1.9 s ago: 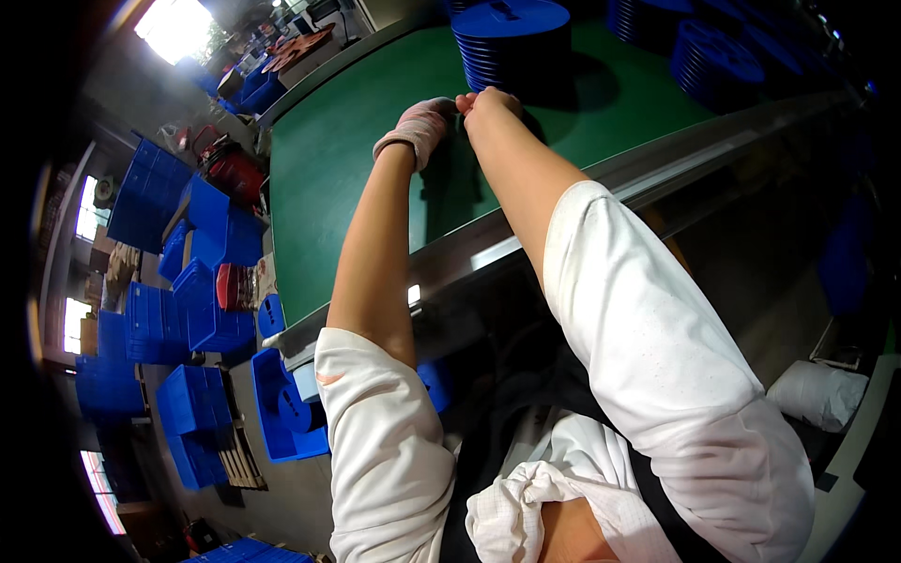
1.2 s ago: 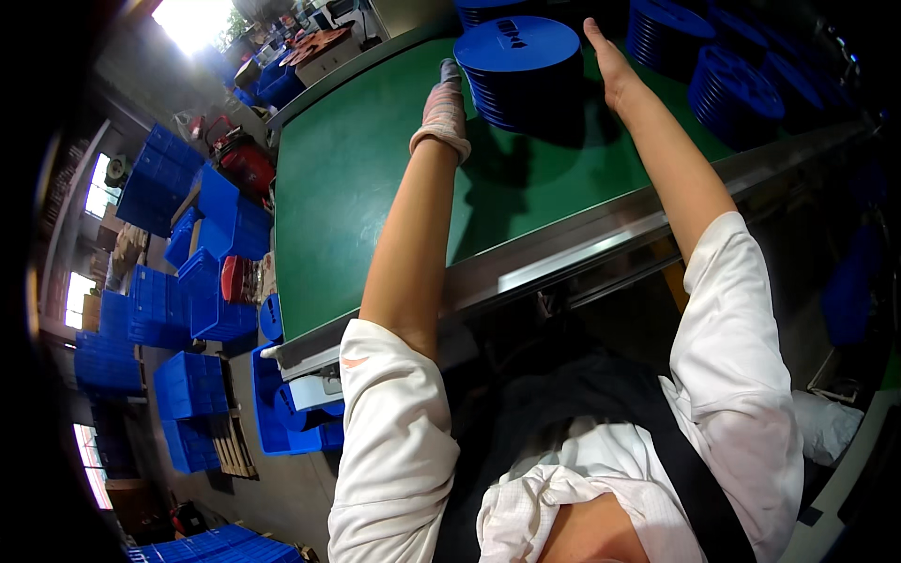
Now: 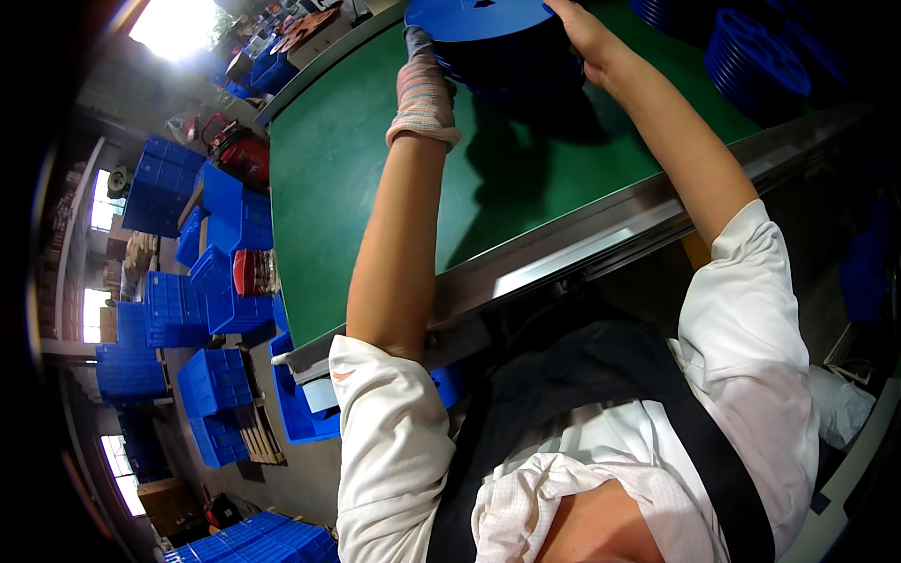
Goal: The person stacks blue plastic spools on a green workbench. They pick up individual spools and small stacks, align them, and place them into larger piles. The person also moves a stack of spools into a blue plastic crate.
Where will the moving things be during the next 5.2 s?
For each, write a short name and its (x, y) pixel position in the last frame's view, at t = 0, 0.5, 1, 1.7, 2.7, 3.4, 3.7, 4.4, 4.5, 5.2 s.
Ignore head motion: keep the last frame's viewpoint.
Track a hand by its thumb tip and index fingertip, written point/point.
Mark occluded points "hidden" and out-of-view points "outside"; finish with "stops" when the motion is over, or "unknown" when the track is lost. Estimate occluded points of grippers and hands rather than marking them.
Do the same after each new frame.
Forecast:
stack of blue plastic spools: (496, 35) (387, 62) (350, 85) (457, 24) (486, 13) outside outside outside stops
blue plastic spool: hidden hidden hidden hidden (519, 71) (519, 71) (519, 71) (519, 71) (519, 71) (533, 50)
left hand: (411, 25)/(441, 59) (306, 83)/(347, 98) (288, 117)/(314, 134) (386, 41)/(400, 53) (417, 24)/(431, 47) outside/(433, 18) outside outside outside (352, 118)/(371, 115)
right hand: outside/(514, 5) (422, 11)/(406, 35) (380, 34)/(363, 68) outside/(484, 6) outside/(536, 1) outside outside outside outside (585, 35)/(595, 43)

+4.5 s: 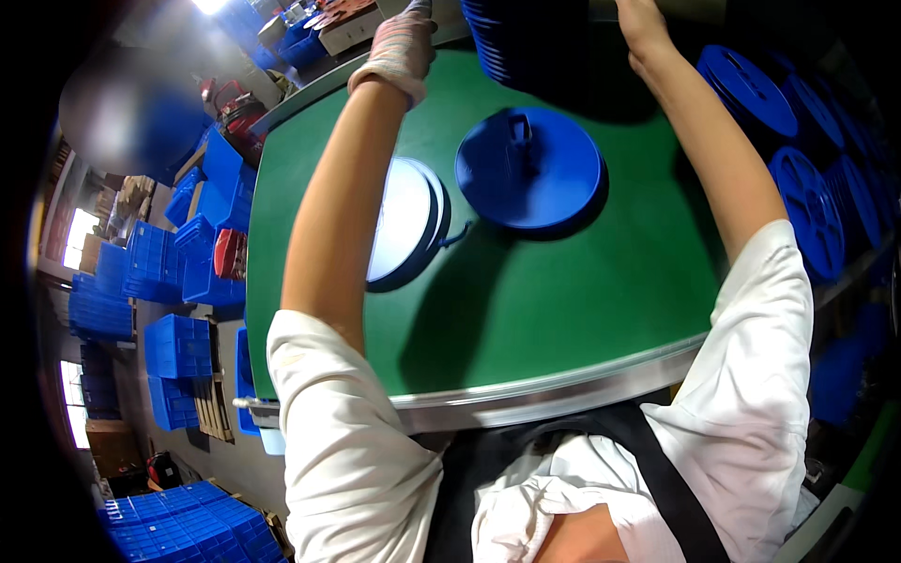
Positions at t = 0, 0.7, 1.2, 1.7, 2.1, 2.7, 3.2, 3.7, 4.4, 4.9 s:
blue plastic spool: (528, 166) (551, 140) outside outside outside outside outside outside outside hidden
blue plastic spool: (533, 173) (533, 173) (533, 173) (533, 173) (533, 173) (533, 173) (533, 173) (534, 172) (623, 81) outside
left hand: outside/(450, 19) (324, 206)/(347, 199) (356, 217)/(368, 208) (334, 238)/(335, 221) (339, 241)/(339, 224) (342, 226)/(341, 215) (345, 228)/(348, 218) (353, 227)/(356, 216) (355, 230)/(357, 217) (343, 247)/(347, 229)
right hand: outside (616, 133)/(624, 149) outside/(653, 4) outside outside outside outside (554, 229)/(529, 171) outside outside

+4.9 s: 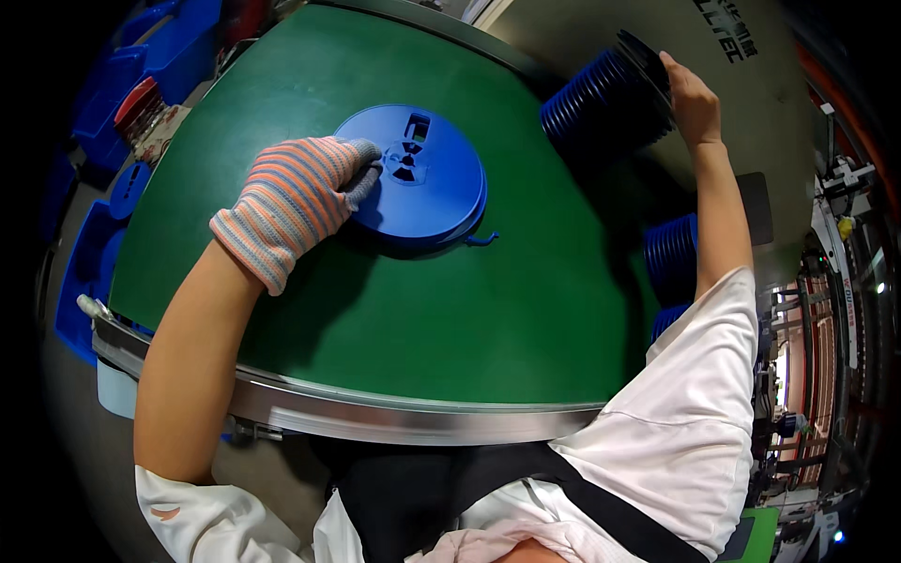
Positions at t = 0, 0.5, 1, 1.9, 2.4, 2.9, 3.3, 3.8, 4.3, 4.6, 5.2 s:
blue plastic spool: hidden hidden hidden hidden (645, 77) (637, 196) (517, 267) (536, 256) stops
blue plastic spool: (646, 73) (645, 72) (644, 72) (646, 74) (651, 73) (647, 183) (557, 247) (428, 154) (431, 154) (445, 43) (655, 64)
blue plastic spool: (407, 169) (407, 169) (407, 169) (407, 169) (407, 169) (407, 169) (407, 169) (407, 169) (425, 169) (439, 54) (650, 74)
left hand: (353, 171)/(366, 155) (365, 172)/(376, 155) (369, 172)/(375, 156) (341, 173)/(371, 154) (369, 174)/(377, 156) (334, 142)/(309, 140) (345, 158)/(327, 160) (347, 153)/(343, 167) (326, 141)/(324, 155) (308, 109)/(288, 122) (311, 136)/(291, 136)
right hand: (680, 73)/(669, 55) (654, 84)/(660, 64) (657, 81)/(657, 77) (664, 102)/(668, 96) (667, 102)/(670, 101) (674, 161)/(679, 165) (602, 299)/(605, 304) (448, 216)/(436, 205) (410, 220)/(417, 209) (514, 41)/(518, 50) (670, 81)/(670, 76)

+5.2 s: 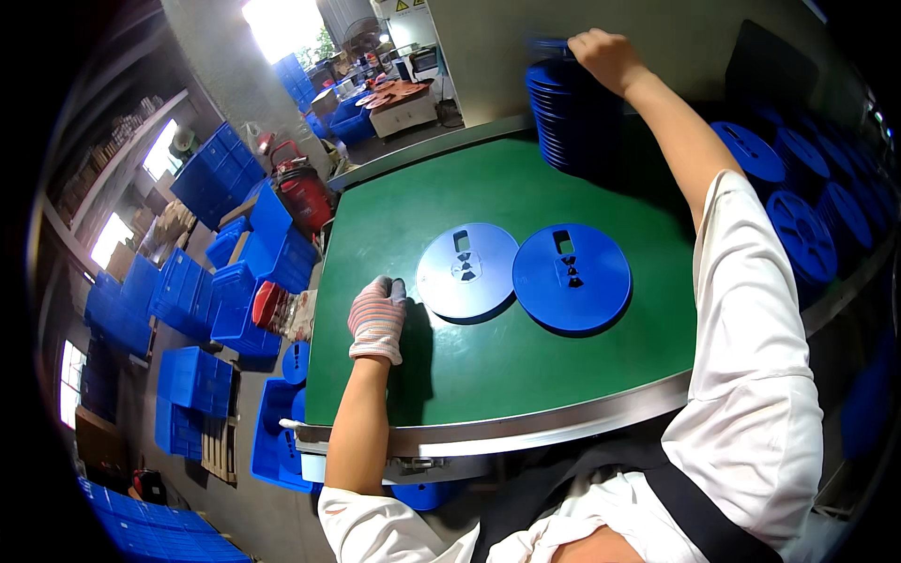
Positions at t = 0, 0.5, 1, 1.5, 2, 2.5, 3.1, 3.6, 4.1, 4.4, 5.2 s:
blue plastic spool: (572, 277) (572, 277) (569, 280) (578, 220) (463, 265) (461, 263) (495, 254) (752, 471) (782, 507) (817, 480) (858, 339)
blue plastic spool with sprue: (469, 270) (469, 270) (469, 270) (469, 270) (466, 279) (463, 277) (500, 261) (735, 456) (775, 509) (813, 483) (853, 342)
left hand: (399, 283)/(389, 289) (400, 282)/(391, 287) (420, 286)/(409, 291) (424, 280)/(417, 288) (429, 278)/(415, 284) (432, 283)/(416, 286) (459, 273)/(436, 247) (703, 453)/(716, 415) (780, 519)/(791, 517) (816, 480)/(830, 476) (831, 340)/(833, 334)
right hand: (583, 50)/(580, 46) (588, 70)/(587, 47) (604, 295)/(588, 257) (595, 235)/(586, 200) (531, 267)/(534, 242) (533, 244)/(535, 242) (550, 240)/(570, 218) (765, 451)/(777, 421) (780, 515)/(790, 503) (806, 494)/(812, 485) (860, 351)/(863, 348)

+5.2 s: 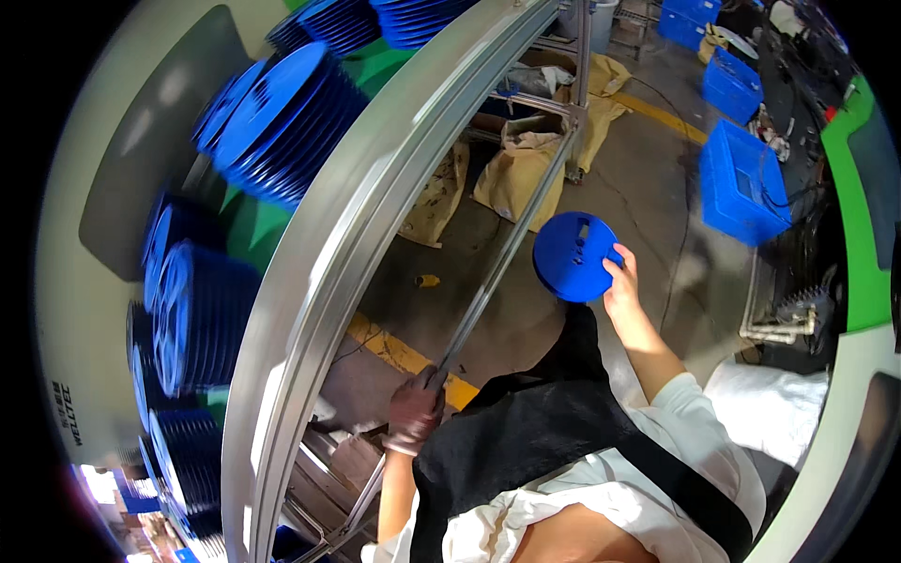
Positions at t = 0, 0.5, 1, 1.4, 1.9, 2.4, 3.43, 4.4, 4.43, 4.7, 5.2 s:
stack of blue plastic spools: (136, 476) (136, 476) (136, 476) (136, 476) (136, 476) (136, 476) (136, 476) (139, 519) (142, 527) outside hidden
stack of blue plastic spools: (160, 472) (160, 472) (160, 472) (160, 472) (160, 472) (160, 472) (160, 472) (164, 530) (166, 538) outside outside
blue plastic spool: (577, 256) (538, 132) hidden hidden hidden hidden hidden hidden hidden hidden hidden
blue plastic spool: (127, 478) (127, 478) (127, 478) (127, 478) (127, 478) (127, 478) hidden (127, 513) (130, 521) hidden hidden
blue plastic spool with sprue: (574, 262) (536, 137) hidden hidden hidden hidden hidden hidden hidden hidden hidden
left hand: (440, 392)/(445, 372) (475, 334)/(470, 325) (492, 335)/(482, 326) (499, 482)/(483, 471) (537, 554)/(526, 553) outside (150, 502)/(156, 488) (145, 531)/(139, 510) (148, 539)/(140, 519) unknown
right hand: (605, 262)/(614, 245) (553, 131)/(562, 132) (574, 249)/(573, 240) (596, 256)/(587, 246) (438, 450)/(429, 446) (385, 513)/(379, 507) (131, 516)/(129, 485) (129, 511)/(139, 509) (130, 517)/(139, 515) unknown

